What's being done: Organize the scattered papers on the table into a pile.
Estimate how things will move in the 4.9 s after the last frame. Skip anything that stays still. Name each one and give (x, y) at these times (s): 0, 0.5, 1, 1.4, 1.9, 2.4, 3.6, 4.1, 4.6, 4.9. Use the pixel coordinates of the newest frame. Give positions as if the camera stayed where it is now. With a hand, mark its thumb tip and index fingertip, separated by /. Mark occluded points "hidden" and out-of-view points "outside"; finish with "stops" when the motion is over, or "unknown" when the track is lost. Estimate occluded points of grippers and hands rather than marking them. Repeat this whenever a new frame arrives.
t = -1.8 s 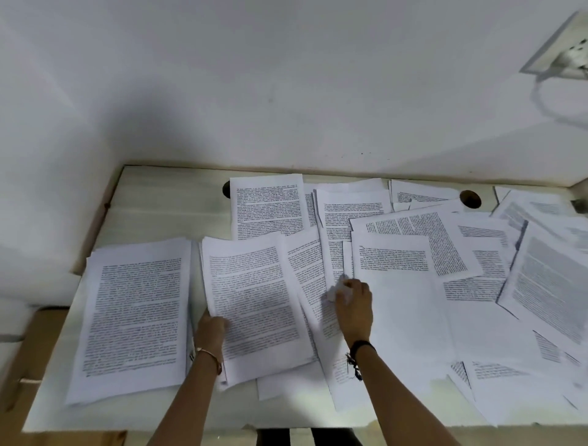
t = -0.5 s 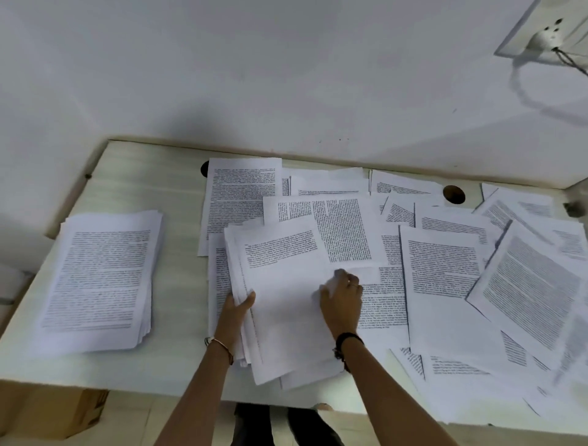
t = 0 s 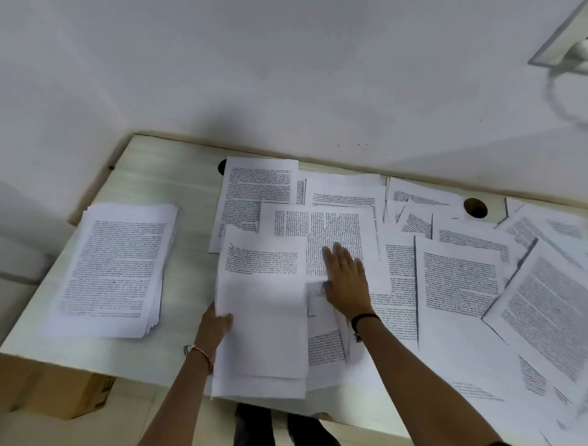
small bundle of printed sheets: (263, 311) (241, 295) (244, 291) (224, 288) (262, 281) (268, 270) (107, 262) (118, 266) hidden hidden
left hand: (229, 319)/(227, 303) (222, 313)/(214, 301) (212, 300)/(214, 298) (204, 309)/(196, 292) (198, 301)/(185, 297) (201, 286)/(209, 286) (44, 288)/(47, 264) (76, 285)/(69, 269) (134, 260)/(135, 244) (227, 292)/(225, 281)
right hand: (329, 284)/(329, 250) (280, 269)/(277, 249) (288, 277)/(301, 255) (269, 275)/(290, 258) (313, 285)/(314, 269) (319, 281)/(314, 276) (152, 284)/(151, 274) (158, 279)/(158, 275) (235, 274)/(244, 253) (274, 289)/(292, 264)

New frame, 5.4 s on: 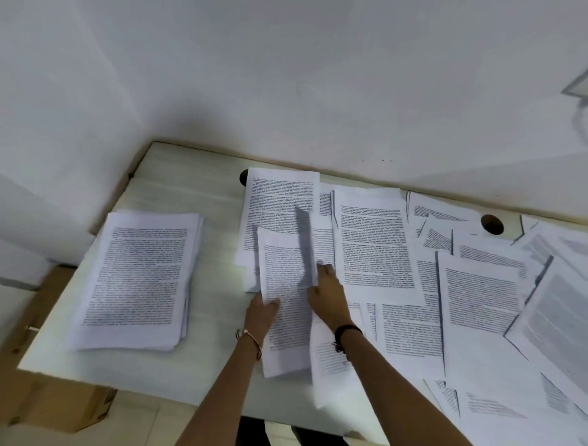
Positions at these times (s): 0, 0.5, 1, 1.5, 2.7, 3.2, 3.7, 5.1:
bundle of printed sheets: (292, 302) (310, 290) (278, 240) (297, 238) (186, 251) (275, 265) (323, 267) (297, 288)
left hand: (279, 298)/(278, 291) (281, 292)/(271, 276) (247, 240)/(239, 237) (274, 237)/(268, 232) (158, 263)/(155, 249) (245, 266)/(241, 251) (288, 257)/(272, 254) (266, 282)/(264, 274)
right hand: (315, 286)/(316, 263) (319, 281)/(314, 284) (320, 255)/(320, 236) (352, 250)/(360, 236) (272, 238)/(285, 224) (318, 242)/(325, 239) (359, 256)/(368, 244) (349, 281)/(351, 259)

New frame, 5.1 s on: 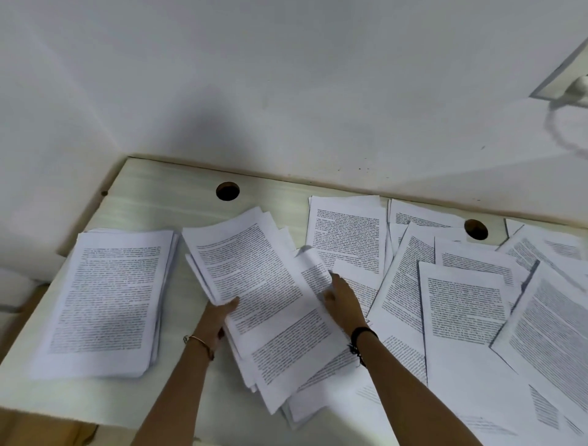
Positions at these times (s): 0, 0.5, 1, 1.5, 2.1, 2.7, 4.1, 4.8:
bundle of printed sheets: (269, 306) (266, 306) (246, 310) (244, 305) (265, 263) (268, 273) (246, 297) (241, 305)
left hand: (239, 301)/(238, 291) (244, 299)/(238, 285) (197, 302)/(183, 298) (215, 304)/(197, 294) (265, 292)/(234, 299) (206, 261)/(180, 252) (196, 311)/(162, 318) (219, 325)/(205, 311)
right hand: (327, 296)/(329, 272) (321, 278)/(325, 265) (302, 284)/(299, 287) (295, 279)/(285, 264) (349, 263)/(348, 270) (352, 280)/(370, 274) (298, 289)/(296, 290) (296, 289)/(306, 283)

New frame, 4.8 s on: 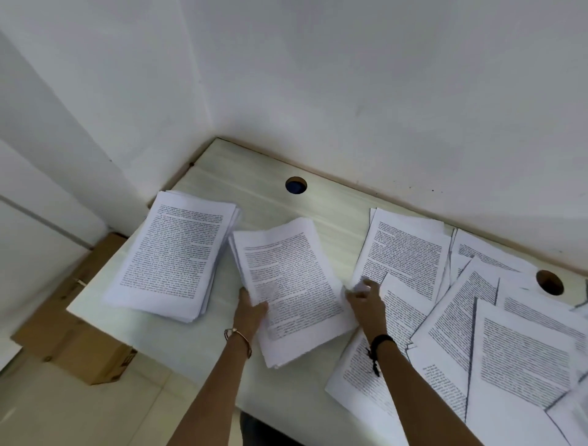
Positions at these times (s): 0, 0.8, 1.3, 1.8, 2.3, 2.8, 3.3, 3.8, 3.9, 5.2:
thick stack of printed papers: (175, 253) (175, 253) (175, 253) (175, 253) (175, 253) (175, 253) (175, 253) (175, 253) (175, 253) (220, 255)
bundle of printed sheets: (291, 291) (303, 272) (322, 271) (312, 274) (312, 271) (292, 289) (287, 273) (288, 261) (290, 267) (215, 249)
left hand: (268, 303)/(257, 287) (299, 299)/(284, 284) (273, 300)/(271, 291) (274, 284)/(267, 287) (272, 295)/(264, 302) (260, 292)/(247, 286) (258, 240)/(241, 230) (260, 233)/(251, 227) (258, 251)/(253, 247) (177, 254)/(176, 235)
right hand: (347, 291)/(357, 287) (339, 296)/(341, 285) (397, 274)/(371, 271) (334, 282)/(346, 276) (349, 309)/(357, 297) (327, 328)/(325, 320) (319, 235)/(323, 230) (326, 238)/(337, 223) (327, 251)/(329, 244) (247, 270)/(256, 257)

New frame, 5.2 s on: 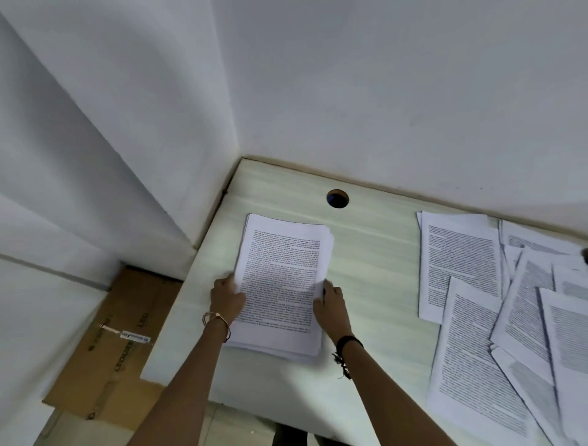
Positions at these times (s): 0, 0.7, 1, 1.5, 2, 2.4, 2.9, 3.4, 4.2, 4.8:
thick stack of printed papers: (280, 287) (342, 261) stops
loose bundle of printed sheets: hidden (562, 346) (562, 346) (562, 346) (552, 331) (536, 354) (519, 347) (520, 340) (446, 337) (450, 338)
left hand: (243, 296)/(233, 274) (322, 268)/(312, 248) (401, 301)/(400, 288) (516, 340)/(501, 325) (537, 325)/(517, 311) (523, 315)/(508, 318) (511, 326)/(486, 312) (500, 310)/(485, 305) (431, 317)/(407, 311) (438, 322)/(411, 312)
right hand: (320, 300)/(322, 284) (404, 289)/(409, 269) (483, 337)/(494, 312) (563, 374)/(573, 358) outside (547, 326)/(524, 314) outside outside outside (504, 339)/(508, 321)

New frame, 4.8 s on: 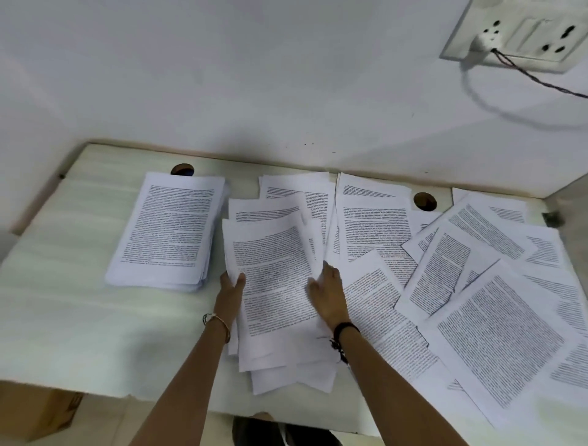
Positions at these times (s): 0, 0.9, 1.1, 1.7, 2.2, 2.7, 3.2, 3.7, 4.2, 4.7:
loose bundle of printed sheets: (277, 290) (270, 250) (294, 256) (318, 265) (311, 258) (307, 257) (276, 270) (274, 280) (279, 298) (278, 255)
left hand: (243, 272)/(232, 269) (256, 262)/(251, 251) (291, 273)/(281, 265) (244, 240)/(225, 232) (253, 240)/(240, 237) (239, 232)/(226, 236) (253, 279)/(236, 273) (243, 301)/(237, 283) (235, 259)/(220, 249) (245, 267)/(243, 269)
right hand: (313, 280)/(325, 265) (368, 260)/(351, 273) (351, 269)/(354, 266) (384, 279)/(397, 276) (373, 269)/(374, 278) (348, 280)/(348, 282) (330, 270)/(336, 279) (312, 262)/(322, 269) (305, 254)/(302, 246) (316, 226)/(324, 225)

